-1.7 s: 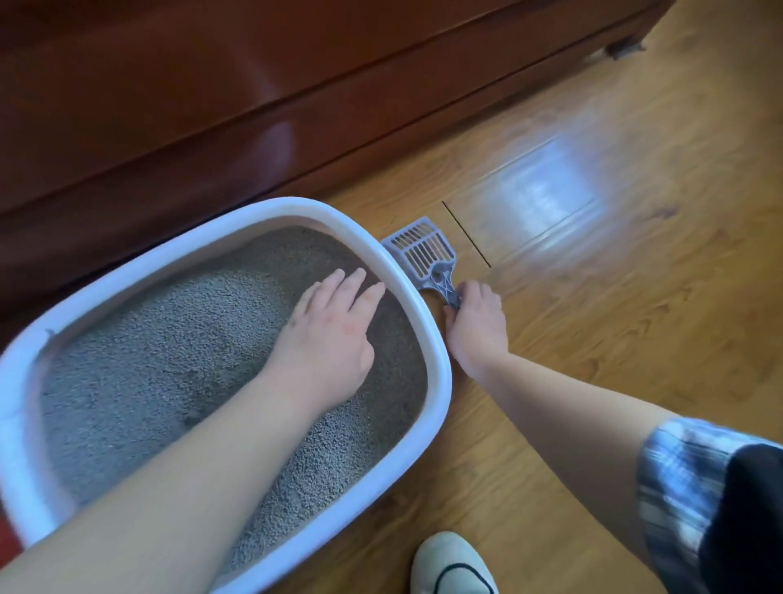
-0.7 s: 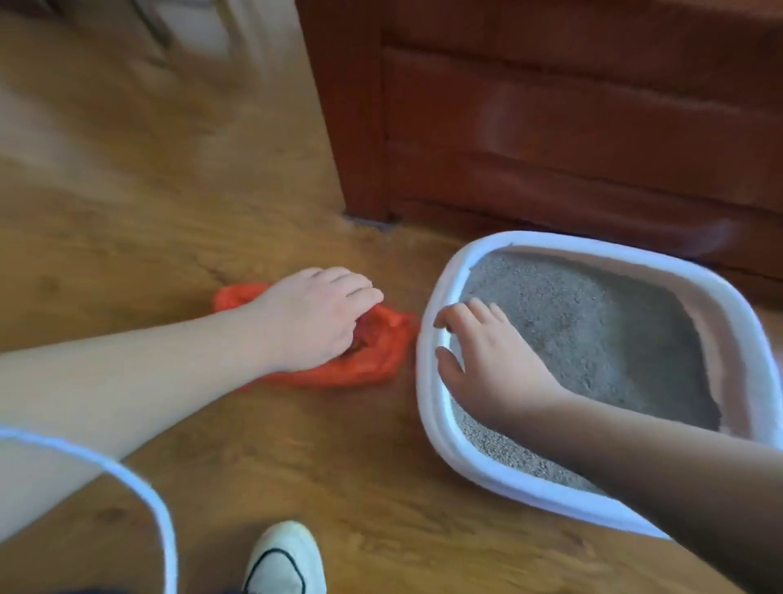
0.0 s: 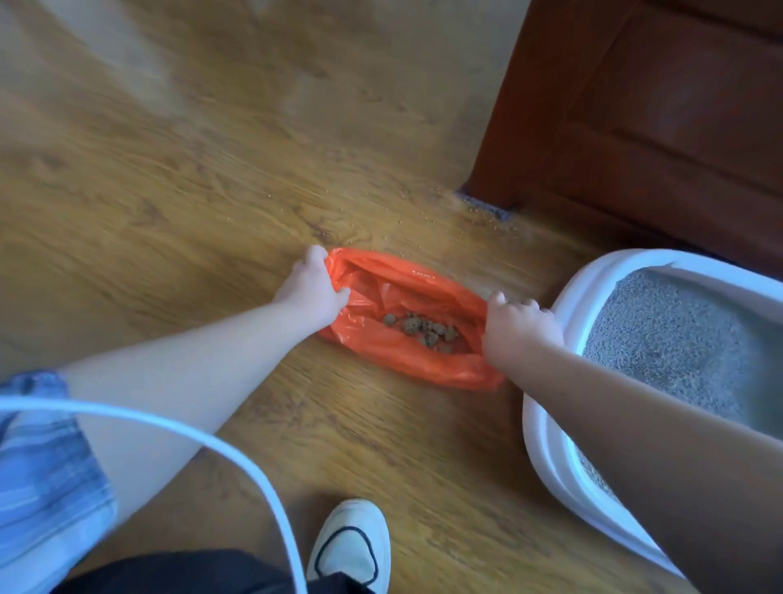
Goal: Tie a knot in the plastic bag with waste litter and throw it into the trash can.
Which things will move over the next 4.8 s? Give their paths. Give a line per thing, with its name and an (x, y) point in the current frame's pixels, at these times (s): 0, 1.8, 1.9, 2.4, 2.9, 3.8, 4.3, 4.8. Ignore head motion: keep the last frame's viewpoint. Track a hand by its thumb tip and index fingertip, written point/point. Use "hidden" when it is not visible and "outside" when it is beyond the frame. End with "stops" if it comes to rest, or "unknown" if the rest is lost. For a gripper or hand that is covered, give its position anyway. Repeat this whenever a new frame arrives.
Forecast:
orange plastic bag with litter clumps: (411, 322) outside outside outside outside outside outside outside
left hand: (348, 291)/(322, 258) outside outside outside outside outside outside outside/(744, 206)

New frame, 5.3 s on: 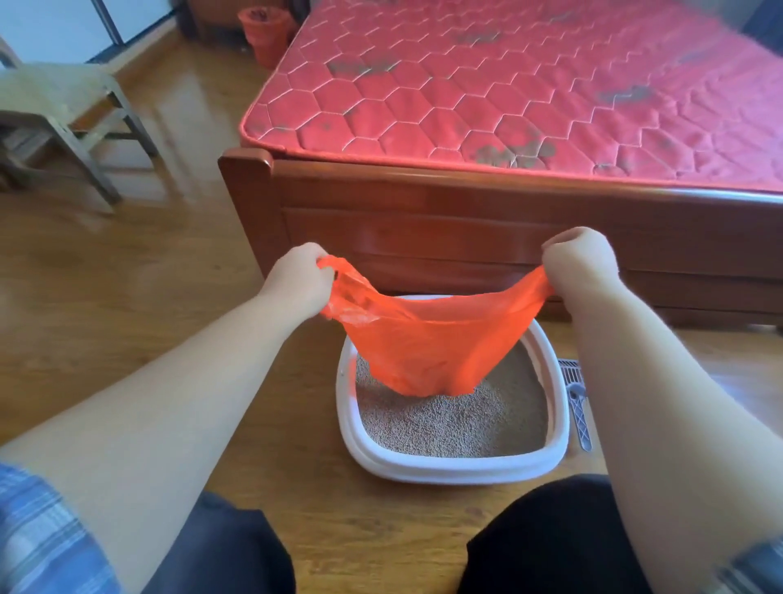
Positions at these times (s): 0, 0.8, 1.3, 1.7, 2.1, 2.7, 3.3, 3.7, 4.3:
orange plastic bag with litter clumps: (428, 340) (435, 310) (419, 356) (404, 368) (384, 337) (355, 328) (351, 318) (364, 338) (352, 350)
left hand: (318, 267)/(329, 274) (326, 180)/(370, 219) (338, 221)/(349, 206) (308, 230)/(343, 223) (320, 244)/(338, 245) (279, 227)/(301, 234) (293, 202)/(321, 198) (350, 230)/(357, 244) (367, 234)/(337, 177)
right hand: (557, 260)/(539, 250) (540, 221)/(527, 230) (511, 228)/(502, 214) (507, 181)/(478, 193) (455, 228)/(430, 232) (415, 221)/(390, 222) (402, 234)/(380, 238) (405, 209)/(390, 215) (349, 257)/(339, 269)

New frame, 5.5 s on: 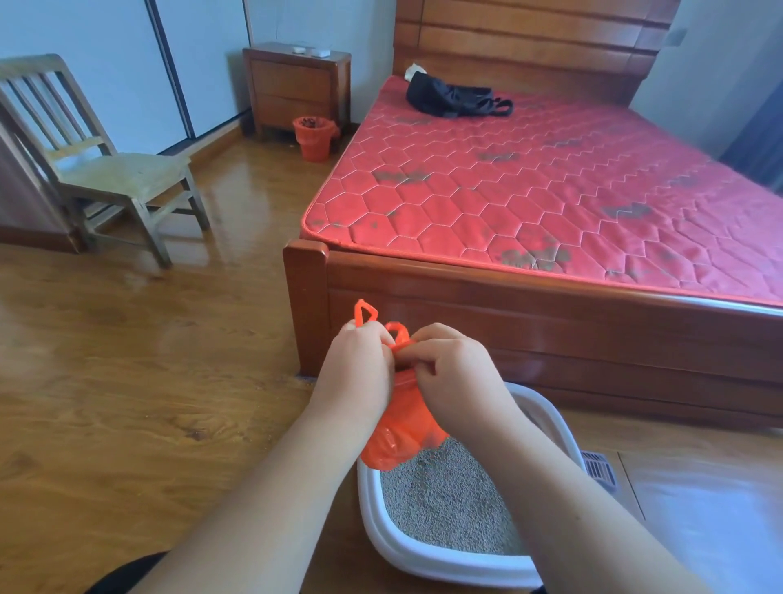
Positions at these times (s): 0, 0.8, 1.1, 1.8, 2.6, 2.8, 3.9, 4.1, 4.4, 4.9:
orange plastic bag with litter clumps: (404, 419) (388, 412) (393, 406) (373, 400) (392, 433) (383, 430) (382, 443) (381, 426) (406, 432) (406, 422)
left hand: (373, 341)/(389, 339) (390, 336)/(408, 348) (370, 331)/(403, 330) (330, 314)/(343, 296) (302, 347)/(321, 311) (327, 346)/(361, 335) (401, 353)/(396, 379) (401, 349)/(413, 371) (419, 361)/(427, 385) (428, 369)/(425, 370)
right hand: (427, 365)/(387, 361) (406, 359)/(422, 376) (426, 356)/(431, 378) (468, 389)/(454, 407) (405, 377)/(422, 384) (425, 382)/(428, 400) (399, 396)/(405, 420) (412, 393)/(400, 412) (426, 362)/(417, 373) (430, 344)/(437, 349)

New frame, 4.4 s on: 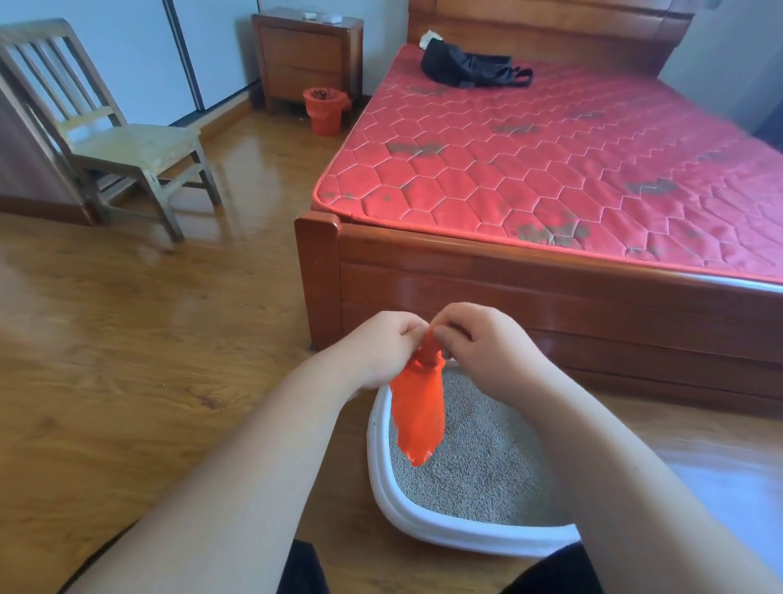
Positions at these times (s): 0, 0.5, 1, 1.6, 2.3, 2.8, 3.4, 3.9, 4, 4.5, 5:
orange plastic bag with litter clumps: (418, 402) (418, 391) (413, 377) (427, 381) (412, 389) (419, 371) (420, 398) (425, 388) (428, 386) (396, 367) (429, 374)
left hand: (433, 332)/(440, 356) (441, 339)/(439, 341) (431, 317)/(441, 303) (425, 309)/(434, 322) (418, 308)/(421, 302) (428, 310)/(433, 288) (435, 328)/(443, 328) (421, 319)/(430, 325) (420, 314)/(431, 319) (404, 289)/(419, 286) (403, 296)/(413, 292)
right hand: (440, 333)/(430, 343) (444, 315)/(452, 320) (436, 329)/(430, 330) (463, 330)/(444, 316) (434, 323)/(430, 300) (436, 321)/(433, 309) (449, 336)/(452, 351) (430, 327)/(436, 331) (437, 326)/(442, 338) (449, 307)/(451, 326) (448, 335)/(448, 325)

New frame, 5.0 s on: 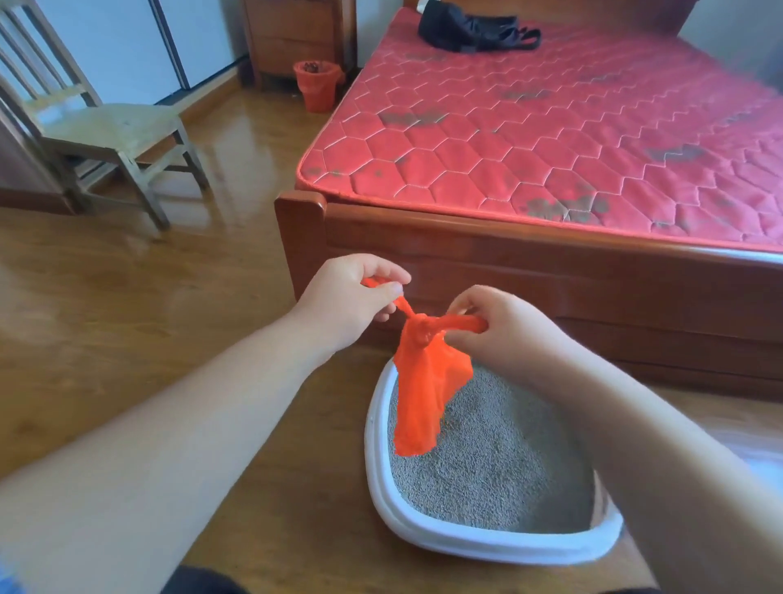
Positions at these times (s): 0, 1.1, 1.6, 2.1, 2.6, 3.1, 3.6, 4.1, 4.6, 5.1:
orange plastic bag with litter clumps: (426, 377) (453, 192) hidden hidden hidden hidden hidden outside outside outside
left hand: (393, 286)/(406, 281) (419, 158)/(395, 142) unknown
right hand: (447, 330)/(447, 319) (462, 193)/(458, 179) unknown

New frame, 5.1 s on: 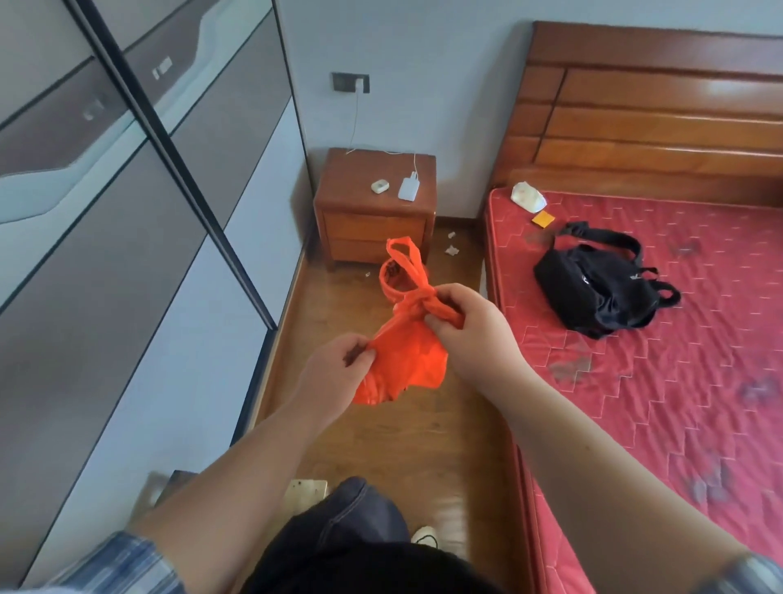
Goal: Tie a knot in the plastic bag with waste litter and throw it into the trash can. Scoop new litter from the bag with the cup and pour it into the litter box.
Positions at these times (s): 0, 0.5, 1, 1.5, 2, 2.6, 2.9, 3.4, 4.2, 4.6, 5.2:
orange plastic bag with litter clumps: (404, 352) (399, 219) (413, 185) (408, 223) (402, 268) (404, 273) (404, 273) (404, 273) (404, 273) hidden hidden
left hand: (373, 345)/(381, 350) (383, 229)/(388, 232) (399, 196)/(403, 197) (394, 232)/(398, 235) (392, 273)/(394, 268) (395, 234)/(393, 225) (407, 156)/(400, 148) (444, 94)/(440, 81) (515, 124)/(539, 117) (544, 216)/(589, 219) outside
right hand: (427, 314)/(418, 299) (414, 195)/(407, 182) (426, 165)/(420, 159) (417, 215)/(414, 210) (409, 267)/(406, 263) (425, 230)/(425, 229) (438, 154)/(438, 150) (480, 84)/(486, 72) (531, 127)/(565, 128) (528, 247)/(573, 273) outside

